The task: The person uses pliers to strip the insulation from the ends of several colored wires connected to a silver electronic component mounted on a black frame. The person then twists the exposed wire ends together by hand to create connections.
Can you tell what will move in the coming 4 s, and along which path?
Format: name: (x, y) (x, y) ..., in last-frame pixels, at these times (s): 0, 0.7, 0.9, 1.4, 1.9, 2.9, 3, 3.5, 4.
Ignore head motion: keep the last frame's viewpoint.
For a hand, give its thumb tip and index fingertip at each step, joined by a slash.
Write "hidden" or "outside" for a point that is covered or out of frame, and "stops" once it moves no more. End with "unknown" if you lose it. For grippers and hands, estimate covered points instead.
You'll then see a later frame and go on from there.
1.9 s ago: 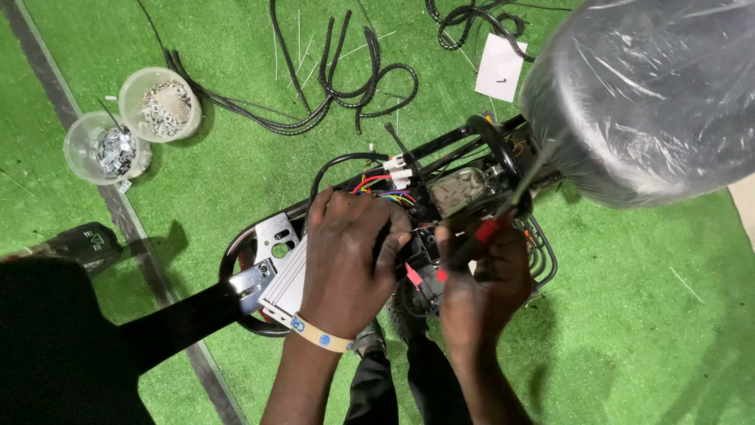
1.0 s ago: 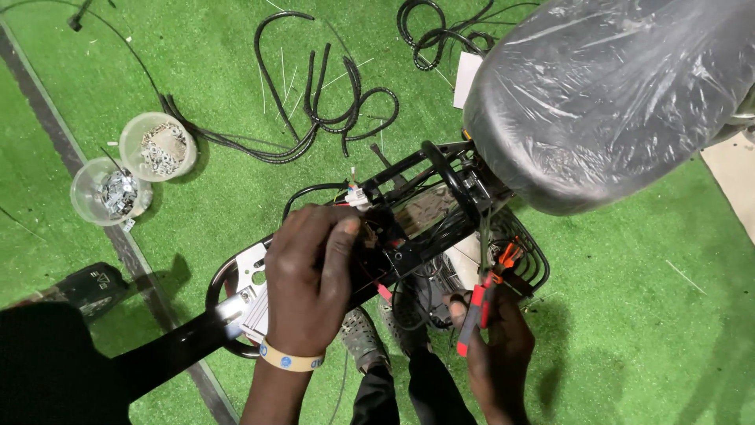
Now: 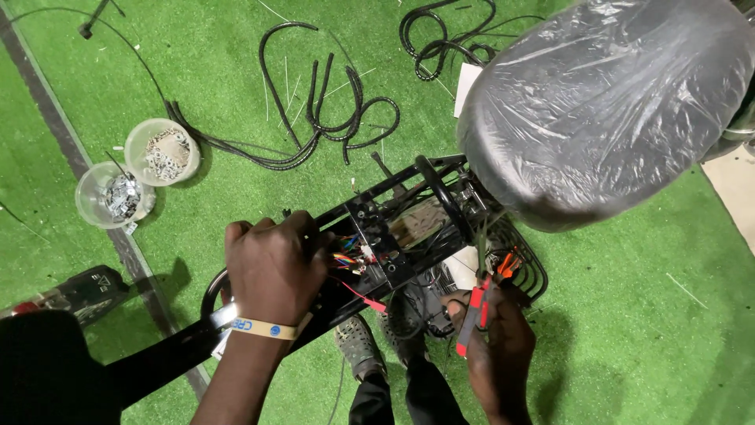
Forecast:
red and grey handled scissors: (481, 283) (472, 245) (443, 164) (365, 138) (331, 151) (322, 160) (316, 159) (319, 269) (358, 269)
left hand: (324, 243)/(306, 242) (363, 187)/(354, 159) (398, 176)/(397, 160) (394, 159)/(403, 152) (351, 168)/(348, 172) (349, 172)/(340, 176) (347, 170)/(336, 175) (360, 269)/(350, 274) (375, 281)/(367, 288)
right hand: (455, 312)/(457, 306) (437, 283)/(449, 270) (433, 205)/(441, 181) (400, 217)/(397, 146) (497, 239)/(488, 218) (379, 192)/(387, 197) (384, 190)/(395, 197) (421, 220)/(411, 219) (421, 209)/(407, 204)

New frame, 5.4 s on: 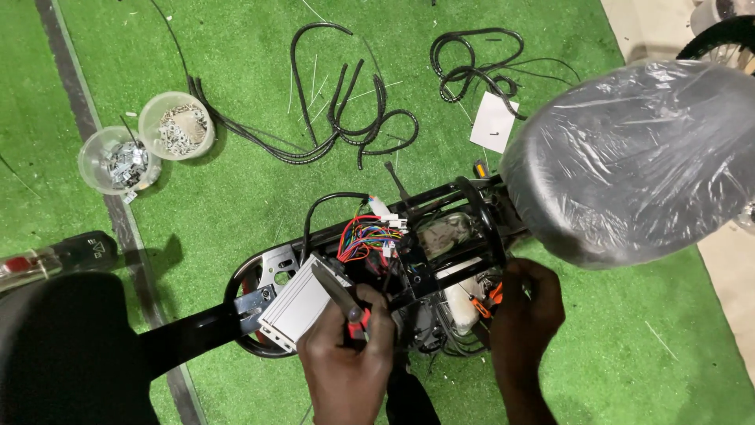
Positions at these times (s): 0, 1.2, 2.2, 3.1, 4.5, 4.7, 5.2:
red and grey handled scissors: (353, 312) (408, 317) (504, 296) (523, 315) (531, 285) (541, 288) (507, 307)
thin black cable with red and black wire ends: (387, 283) (371, 272) (435, 311) (445, 330) (437, 305) (446, 310) (430, 293)
left hand: (378, 308)/(381, 305) (379, 296)/(368, 275) (419, 327)/(428, 317) (440, 352)/(438, 343) (406, 292)/(411, 280) (433, 324)/(441, 323) (421, 300)/(428, 301)
right hand: (513, 271)/(514, 266) (426, 367)/(426, 359) (469, 309)/(467, 298) (460, 345)/(473, 321) (458, 305)/(464, 298) (458, 304)/(467, 301) (480, 346)/(474, 359)

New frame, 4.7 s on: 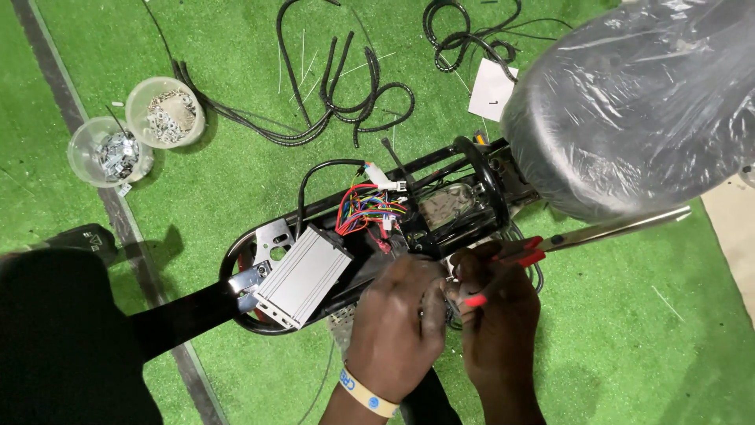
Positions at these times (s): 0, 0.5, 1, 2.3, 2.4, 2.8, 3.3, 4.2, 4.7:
red and grey handled scissors: (549, 243) (513, 267) (452, 336) (446, 330) (445, 329) (441, 306) (441, 299) (459, 302) (526, 282)
thin black cable with red and black wire ends: (449, 272) (431, 254) (434, 245) (431, 247) (433, 251) (433, 263) stops
left hand: (436, 285)/(444, 284) (422, 262)/(429, 263) (428, 259)/(434, 247) (420, 253)/(425, 257) (420, 253)/(425, 262) (427, 259)/(428, 270) (423, 265)/(433, 269) (421, 272)/(428, 272) (431, 267)/(426, 267)
right hand: (462, 266)/(471, 263) (486, 308)/(480, 322) (449, 389)/(446, 382) (463, 342)/(454, 367) (468, 338)/(451, 355) (464, 321)/(450, 345) (439, 352)/(448, 352) (447, 350)/(472, 370) (455, 308)/(479, 276)

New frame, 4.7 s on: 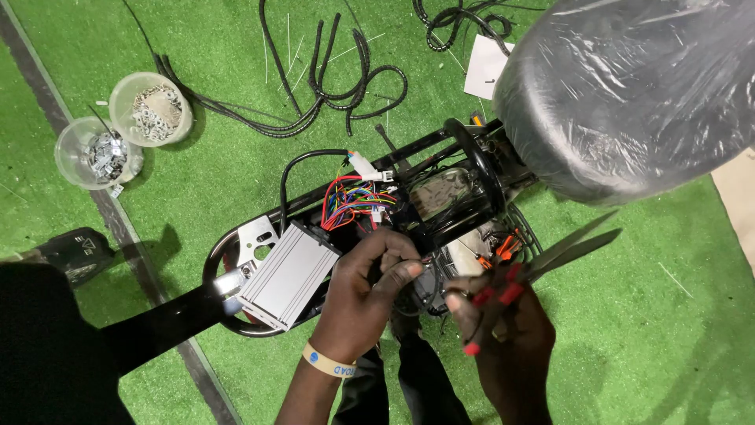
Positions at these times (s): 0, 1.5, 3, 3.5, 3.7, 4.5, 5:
red and grey handled scissors: (524, 275) (437, 279) (441, 280) stops
left hand: (421, 264)/(416, 265) (411, 261)/(418, 260) (406, 273)/(414, 279) (406, 274)/(411, 283) (408, 273)/(410, 284) (411, 275)/(427, 278) (408, 273)/(415, 280)
right hand: (450, 304)/(474, 269) (421, 288)/(438, 273) (438, 327)/(478, 322) (441, 331)/(471, 320) (441, 333)/(464, 311) (448, 323)/(466, 311) (457, 322)/(452, 301)

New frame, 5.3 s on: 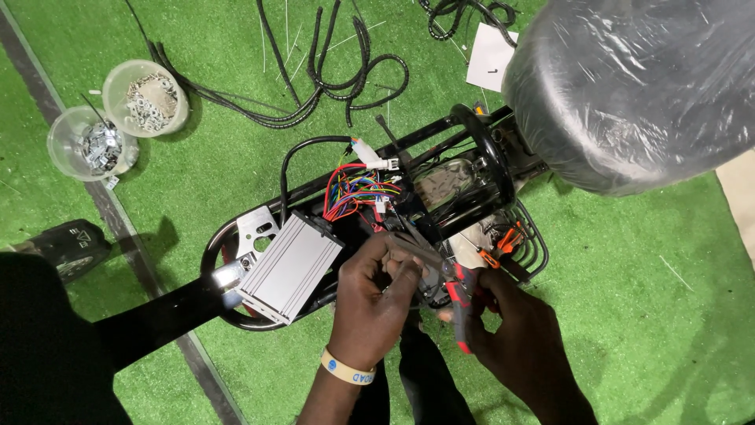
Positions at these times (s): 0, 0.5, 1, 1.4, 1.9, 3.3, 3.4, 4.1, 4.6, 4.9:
red and grey handled scissors: (448, 270) (498, 260) (455, 237) (483, 239) (474, 232) (447, 245) (444, 243) (433, 250) (468, 208) (436, 256)
thin black cable with red and black wire ends: (420, 263) (424, 255) (421, 255) (427, 255) (423, 256) (425, 262) (424, 261) (406, 252) (392, 277) (398, 274)
left hand: (411, 265)/(424, 269) (412, 262)/(421, 256) (412, 256)/(418, 254) (414, 260)/(420, 257) (417, 258)/(416, 257) (421, 260)/(420, 266) (419, 261)/(421, 262) (399, 252)/(400, 261) (380, 273)/(384, 276) (388, 272)/(391, 277)
right hand: (445, 317)/(462, 292) (451, 303)/(469, 287) (432, 259)/(438, 253) (460, 263)/(463, 248) (430, 258)/(440, 247) (440, 261)/(447, 240) (448, 261)/(444, 237) (421, 249)/(426, 238) (413, 241)/(429, 222) (403, 268)/(403, 251)

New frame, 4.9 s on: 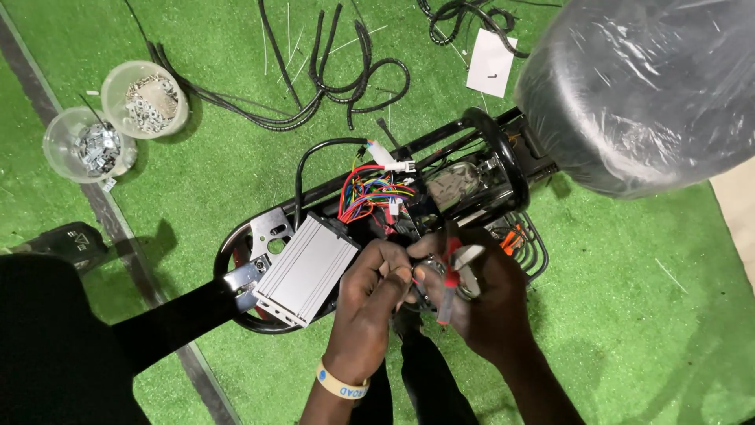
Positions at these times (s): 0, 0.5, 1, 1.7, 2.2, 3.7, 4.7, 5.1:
red and grey handled scissors: (452, 257) (450, 260) (506, 206) (536, 217) (497, 273) (521, 278) (531, 317) hidden
thin black cable with red and black wire ends: (414, 275) (420, 277) (398, 296) (414, 269) (427, 267) (479, 283) (465, 288) (452, 290)
left hand: (405, 273)/(408, 278) (415, 269)/(413, 282) (383, 300)/(385, 305) (404, 274)/(407, 267) (420, 270)/(423, 267) (468, 286)/(472, 279) (453, 286)/(458, 280) (443, 288)/(448, 285)
right hand: (419, 270)/(419, 253) (425, 277)/(432, 267) (479, 232)/(490, 240) (473, 238)/(499, 232) (461, 323)/(474, 284) (520, 287)/(525, 278) (556, 289)/(543, 280) (462, 289)/(453, 277)

